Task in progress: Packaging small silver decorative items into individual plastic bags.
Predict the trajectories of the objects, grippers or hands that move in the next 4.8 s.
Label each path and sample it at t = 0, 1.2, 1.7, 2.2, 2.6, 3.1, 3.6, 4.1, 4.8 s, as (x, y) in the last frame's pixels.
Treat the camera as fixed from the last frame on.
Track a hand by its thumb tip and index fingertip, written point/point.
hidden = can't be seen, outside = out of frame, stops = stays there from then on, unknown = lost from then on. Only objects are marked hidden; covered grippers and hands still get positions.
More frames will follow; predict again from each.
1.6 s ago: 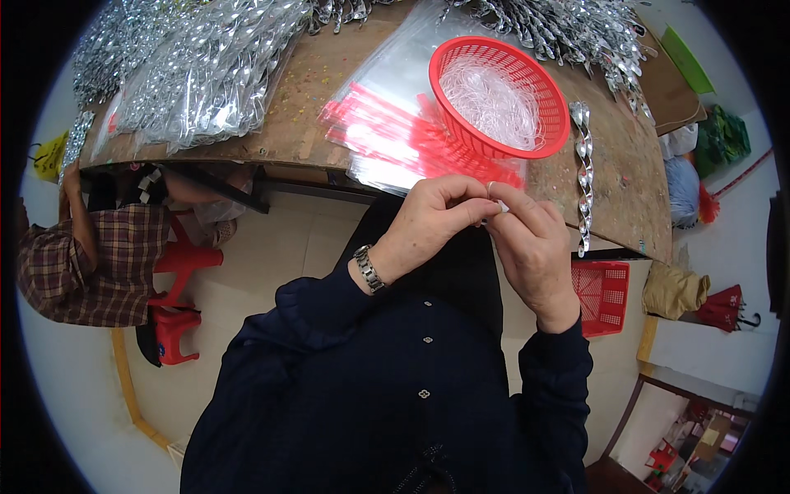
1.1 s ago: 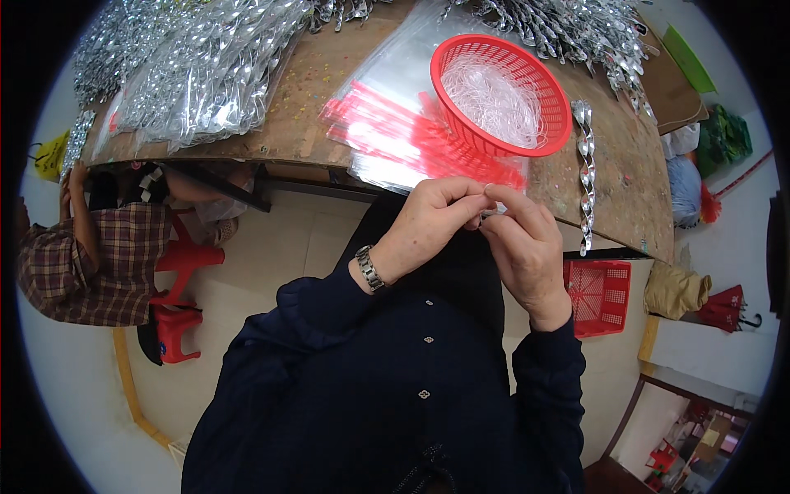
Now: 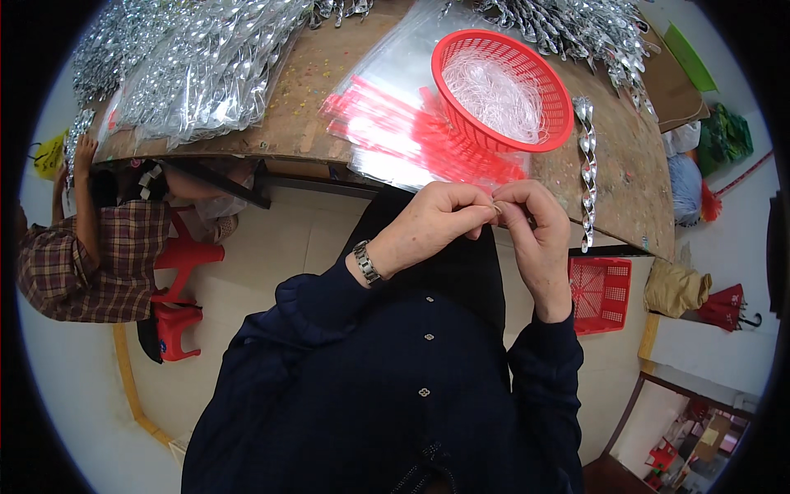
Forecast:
thin white string: (496, 206) (491, 201) (492, 201) (490, 200) (491, 201) (495, 200) (496, 208) (542, 207) (562, 251)
left hand: (490, 213)/(493, 224) (486, 205)/(490, 213) (483, 208)/(481, 211) (483, 206)/(488, 210) (482, 202)/(489, 210) (488, 208)/(492, 213) (491, 216)/(493, 222) (478, 218)/(478, 226) (478, 285)/(476, 292)
right hand: (506, 204)/(506, 199) (501, 209)/(504, 203) (501, 209)/(505, 205) (499, 208)/(502, 204) (503, 203)/(497, 201) (517, 197)/(500, 188) (511, 200)/(504, 200) (633, 191)/(620, 199) (662, 195)/(656, 202)

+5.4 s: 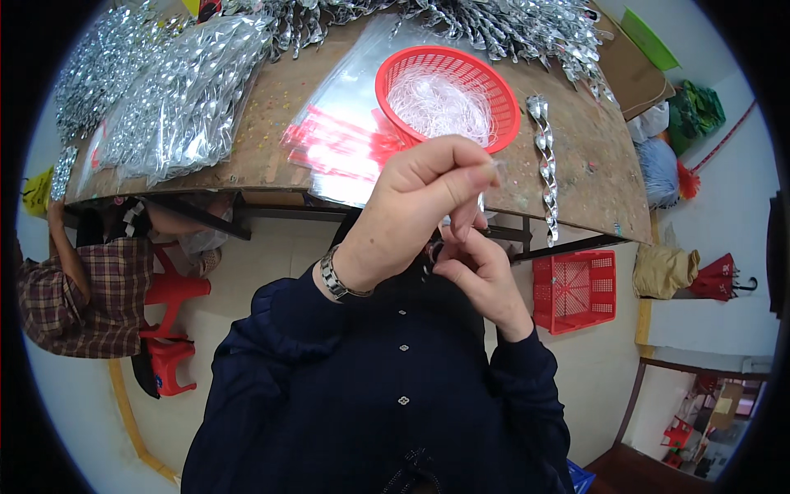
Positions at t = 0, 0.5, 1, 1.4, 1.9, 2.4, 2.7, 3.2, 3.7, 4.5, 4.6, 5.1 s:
twisted silver spiral ornament: (454, 235) (547, 212) (554, 166) (537, 169) (512, 169) (523, 144) (525, 135) (523, 130) stops
twisted silver spiral ornament: hidden hidden hidden hidden hidden (406, 8) (402, 9) (362, 37) (501, 152) (392, 189) (387, 184) (383, 165)
left hand: (479, 171)/(493, 179) (497, 169)/(506, 140) (445, 198)/(464, 185) (379, 107)/(392, 99) (376, 63)/(371, 59) (398, 42)/(384, 39) (381, 39)/(377, 43) (316, 72)/(311, 80) (374, 219)/(373, 224) (405, 201)/(414, 152) (403, 186)/(410, 152) (408, 162)/(407, 150)
right hand: (443, 261)/(441, 253) (552, 207)/(549, 211) (559, 136)/(558, 141) (542, 133)/(548, 135) (522, 162)/(536, 163) (529, 156)/(532, 161) (535, 148)/(542, 149) (535, 148)/(540, 142) (519, 150)/(499, 123) (412, 248)/(414, 234) (417, 248)/(418, 233) (470, 89)/(465, 79)

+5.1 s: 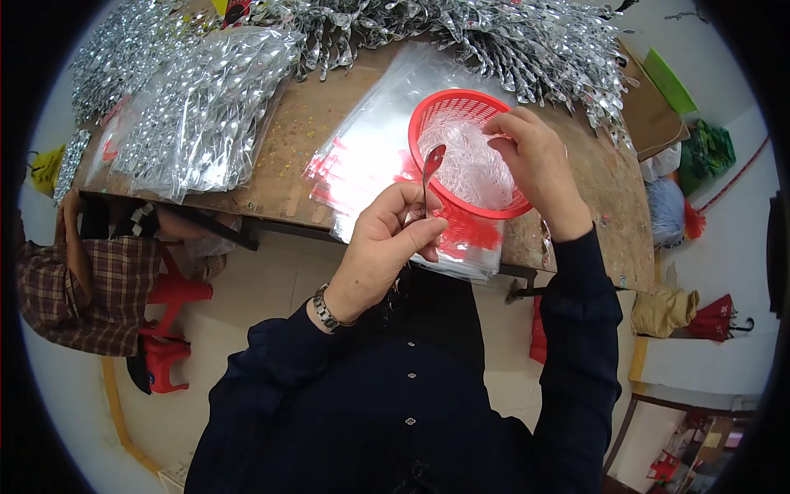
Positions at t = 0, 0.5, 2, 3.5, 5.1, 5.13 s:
twisted silver spiral ornament: (411, 220) (400, 213) (450, 240) (457, 247) (465, 244) (465, 244)
thin white string: hidden hidden (497, 201) (478, 261) (480, 245) (480, 245)
left hand: (436, 221)/(436, 206) (424, 211)/(424, 198) (484, 226)/(491, 217) (473, 265)/(477, 259) (452, 251)/(471, 238) (453, 251)/(472, 239)
right hand: (500, 141)/(496, 131) (491, 132)/(492, 123) (507, 205)/(497, 203) (485, 266)/(487, 261) (488, 257)/(492, 254) (488, 257)/(492, 253)

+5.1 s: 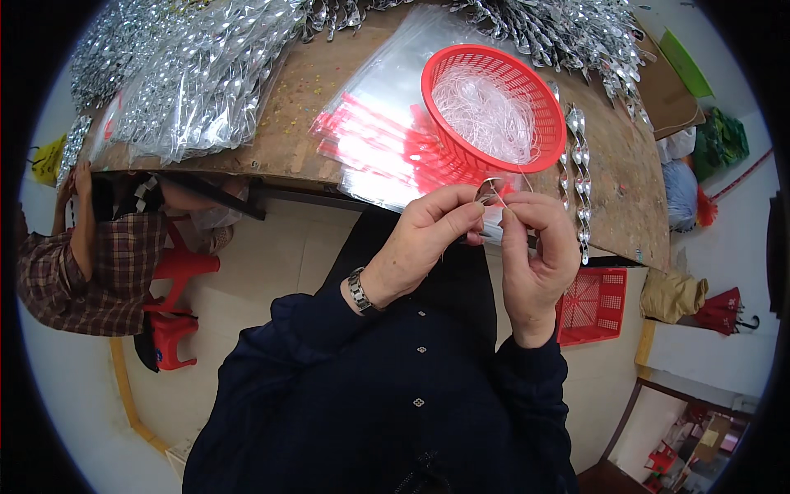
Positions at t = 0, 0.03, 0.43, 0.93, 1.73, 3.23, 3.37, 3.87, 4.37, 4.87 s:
twisted silver spiral ornament: (484, 200) (484, 200) (493, 211) (491, 227) (469, 242) (441, 232) (440, 232) (433, 239) hidden hidden
thin white string: (501, 200) (501, 200) (509, 202) (515, 210) (480, 232) (464, 228) (461, 228) (476, 219) (483, 208) (505, 201)
left hand: (471, 207)/(491, 194) (471, 207)/(491, 195) (482, 224)/(496, 209) (481, 236)/(497, 222) (466, 221)/(469, 224) (430, 151)/(439, 160) (431, 151)/(440, 160) (454, 163)/(466, 157) (480, 187)/(489, 160) (476, 209)/(486, 208)
right hand: (510, 214)/(515, 209) (509, 213)/(515, 209) (514, 211)/(519, 207) (510, 224)/(508, 221) (493, 246)/(494, 236) (532, 247)/(532, 232) (527, 242)/(527, 230) (514, 214)/(512, 213) (493, 210)/(489, 197) (507, 202)/(501, 191)

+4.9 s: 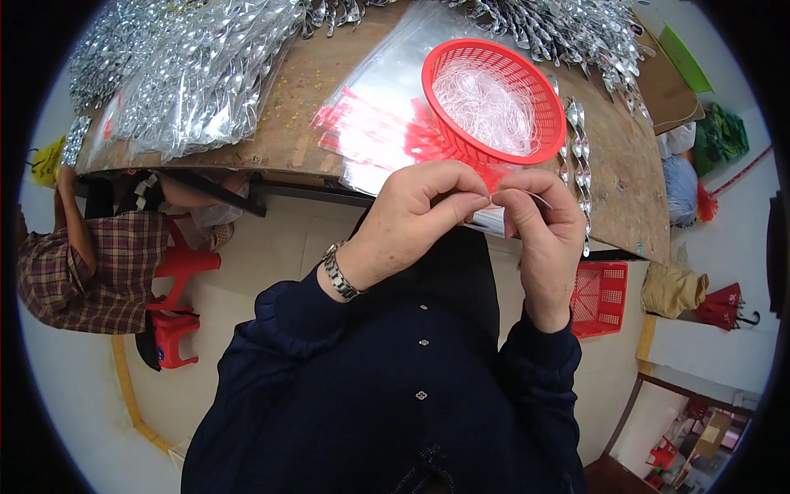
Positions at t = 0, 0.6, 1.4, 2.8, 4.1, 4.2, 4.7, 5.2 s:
thin white string: (506, 191) (493, 186) (491, 184) (506, 194) (511, 203) (508, 205) (495, 206) (500, 213)
left hand: (477, 200)/(486, 199) (474, 188)/(483, 185) (477, 190)/(486, 190) (489, 200)/(497, 197) (496, 204)/(502, 207) (495, 206)/(502, 209) (494, 211)/(501, 210) (489, 209)/(498, 214)
right hand: (508, 193)/(501, 181) (484, 207)/(483, 168) (475, 214)/(481, 166) (524, 193)/(524, 177) (518, 218)/(521, 218) (516, 220)/(519, 219) (502, 237)/(505, 230) (516, 220)/(518, 218)

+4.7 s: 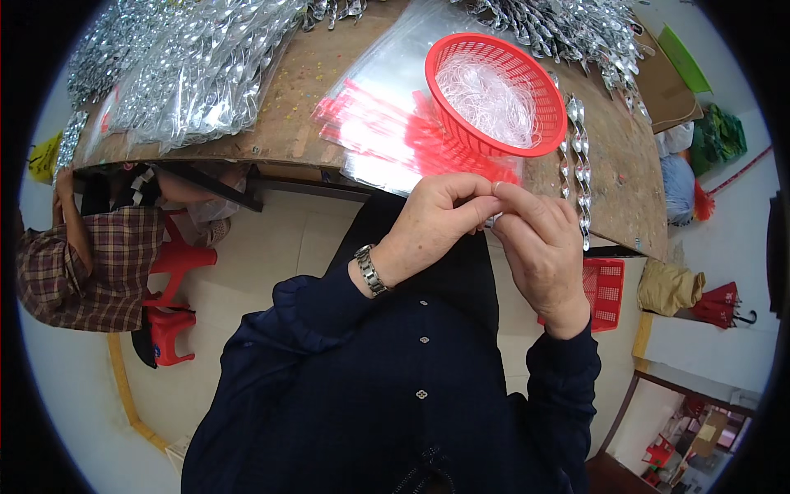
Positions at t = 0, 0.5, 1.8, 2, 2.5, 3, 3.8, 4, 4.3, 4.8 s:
thin white string: (497, 198) (503, 204) (501, 202) (500, 202) (496, 205) (496, 206) (499, 204) (500, 208) (502, 207) (521, 213)
left hand: (497, 203)/(504, 202) (491, 200)/(500, 206) (495, 207)/(500, 214) (494, 209)/(500, 214) (490, 213)/(494, 217) (488, 213)/(493, 209) (496, 214)/(502, 216) (494, 212)/(499, 214) (495, 211)/(500, 216) (494, 222)/(494, 230)
right hand: (504, 228)/(508, 222) (518, 212)/(521, 209) (514, 212)/(515, 207) (513, 212)/(514, 207) (508, 210)/(511, 207) (508, 211)/(511, 207) (512, 206)/(507, 205) (524, 204)/(508, 200) (518, 204)/(503, 195) (556, 199)/(547, 206)

